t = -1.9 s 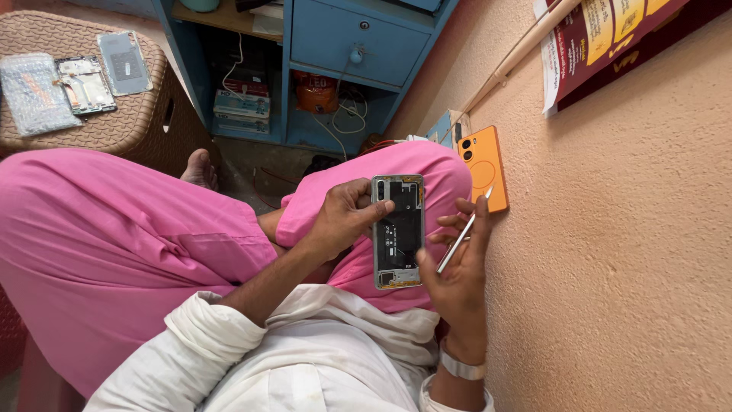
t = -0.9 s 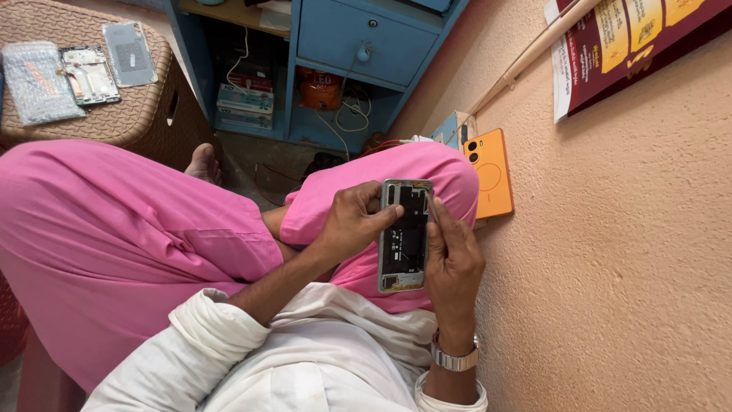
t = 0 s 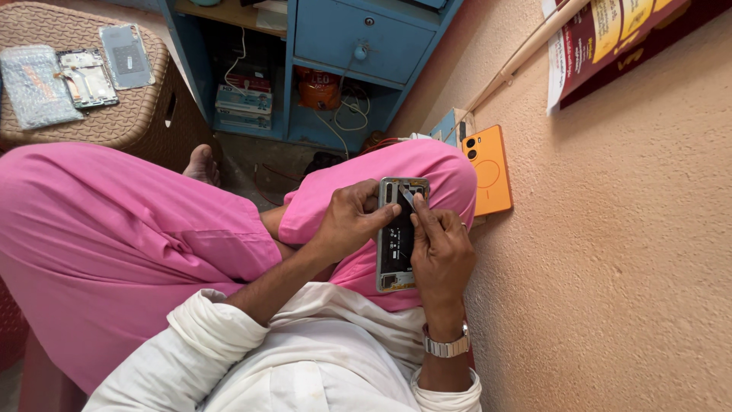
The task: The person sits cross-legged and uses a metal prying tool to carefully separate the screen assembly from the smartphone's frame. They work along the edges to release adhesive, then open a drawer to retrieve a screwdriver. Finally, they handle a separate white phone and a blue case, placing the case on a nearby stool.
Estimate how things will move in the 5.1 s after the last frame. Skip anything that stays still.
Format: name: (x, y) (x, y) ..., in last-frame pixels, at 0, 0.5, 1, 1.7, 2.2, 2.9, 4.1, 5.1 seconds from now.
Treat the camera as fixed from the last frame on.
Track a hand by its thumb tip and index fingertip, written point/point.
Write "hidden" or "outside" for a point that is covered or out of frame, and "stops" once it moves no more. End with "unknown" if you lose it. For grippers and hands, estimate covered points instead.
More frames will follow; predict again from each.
left hand: (395, 207)/(391, 203) (396, 209)/(393, 203) (397, 209)/(392, 207) (397, 210)/(390, 210) (399, 219)/(389, 219) (400, 220)/(392, 217) (399, 218)/(395, 214) (400, 219)/(389, 216)
right hand: (414, 218)/(416, 194) (413, 217)/(417, 194) (413, 214)/(419, 193) (413, 213)/(420, 190) (422, 228)/(428, 206) stops

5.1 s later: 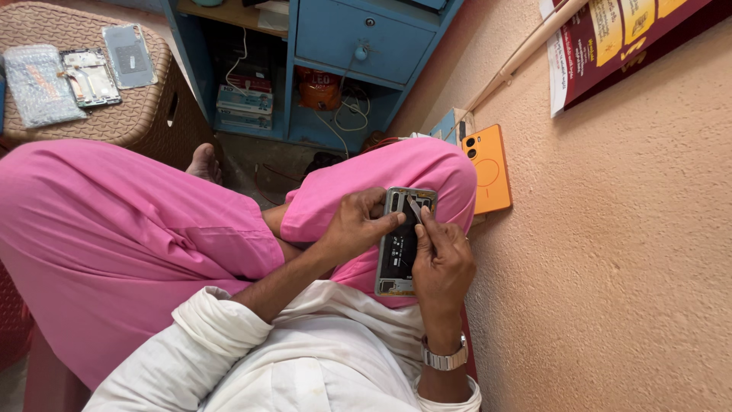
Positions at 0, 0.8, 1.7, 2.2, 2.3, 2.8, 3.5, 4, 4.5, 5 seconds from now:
opened smartphone with exposed black interior: (404, 241) (405, 241) (405, 241) (407, 242) (407, 243) (406, 247) (410, 247) (411, 255) (398, 252) (393, 253)
thin metal prying tool: (417, 213) (417, 208) (416, 211) (440, 217) (439, 214) (437, 208) (458, 205) (471, 209) (447, 222) (440, 227)
left hand: (400, 218)/(389, 215) (400, 216)/(393, 214) (400, 217)/(396, 212) (403, 217)/(392, 214) (404, 218)/(394, 213) (408, 225)/(393, 221) (411, 225)/(397, 224) (406, 214)/(404, 201) (399, 209)/(391, 198) (394, 210)/(387, 199)
right hand: (417, 229)/(423, 208) (415, 225)/(423, 205) (416, 226)/(422, 206) (422, 214)/(430, 204) (417, 207)/(424, 198) (419, 204)/(427, 198) (445, 209)/(439, 212) (436, 211)/(434, 205) (414, 217)/(420, 207) (408, 218)/(415, 208)

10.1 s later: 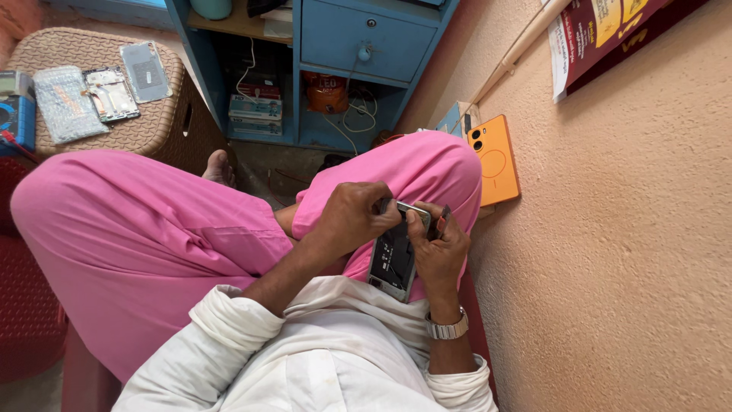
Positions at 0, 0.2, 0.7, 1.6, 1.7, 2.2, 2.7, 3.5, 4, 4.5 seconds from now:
thin metal prying tool: (441, 221) (451, 219) (451, 218) (447, 218) (446, 218) (445, 217) (443, 217) (455, 213) (481, 211) (481, 212)
left hand: (393, 206)/(385, 202) (394, 203)/(395, 193) (401, 207)/(399, 198) (400, 207)/(395, 195) (399, 208)/(394, 195) (398, 207)/(392, 194) (400, 205)/(396, 195) (343, 171)/(347, 168) (316, 139)/(307, 145) (382, 182)/(378, 178)
right hand: (410, 213)/(418, 208) (416, 212)/(420, 205) (417, 212)/(421, 205) (411, 213)/(418, 205) (411, 213)/(418, 205) (411, 214)/(416, 206) (410, 214)/(415, 206) (419, 211)/(421, 204) (439, 210)/(435, 205) (439, 211)/(436, 206)

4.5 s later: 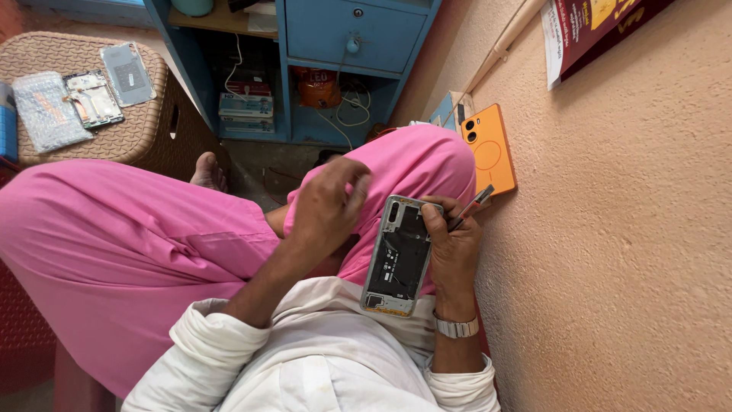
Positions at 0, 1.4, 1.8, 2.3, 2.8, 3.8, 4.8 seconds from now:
thin metal prying tool: (470, 206) (450, 211) (449, 211) (451, 209) (447, 207) (409, 210) (447, 209)
left hand: (368, 179)/(365, 175) (391, 207)/(384, 212) (396, 210)/(386, 219) (395, 205)/(401, 213) (396, 211)/(390, 219) (397, 219)/(391, 226) (385, 208)/(394, 215)
right hand: (427, 207)/(425, 202) (410, 214)/(410, 204) (410, 214)/(409, 204) (413, 213)/(410, 202) (412, 212)/(407, 200) (402, 213)/(414, 213) (436, 213)/(439, 216)

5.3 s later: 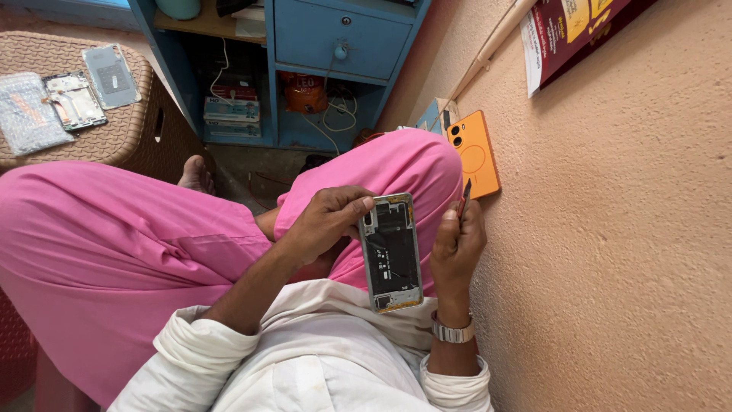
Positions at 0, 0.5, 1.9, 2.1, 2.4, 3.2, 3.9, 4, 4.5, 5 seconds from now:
opened smartphone with exposed black interior: (390, 252) (385, 252) (380, 250) (380, 252) (381, 252) (381, 253) (372, 250) (371, 249) (369, 250) (372, 255)
thin metal prying tool: (464, 204) (408, 219) (427, 213) (420, 215) (430, 216) (430, 215) (409, 220) (406, 225) (460, 205) (445, 204)
left hand: (367, 200)/(382, 206) (373, 206)/(378, 213) (363, 198)/(377, 204) (364, 198)/(377, 205) (364, 199)/(378, 205) (366, 200)/(379, 207) (364, 200)/(367, 203) (366, 202)/(369, 205) (353, 192)/(365, 202) (359, 197)/(370, 205)
right hand: (453, 209)/(450, 223) (393, 207)/(398, 196) (403, 206)/(407, 203) (401, 209)/(407, 204) (407, 208)/(413, 205) (409, 212)/(411, 215) (398, 212)/(406, 207) (397, 212)/(407, 208) (440, 201)/(444, 221) (415, 208)/(410, 200)

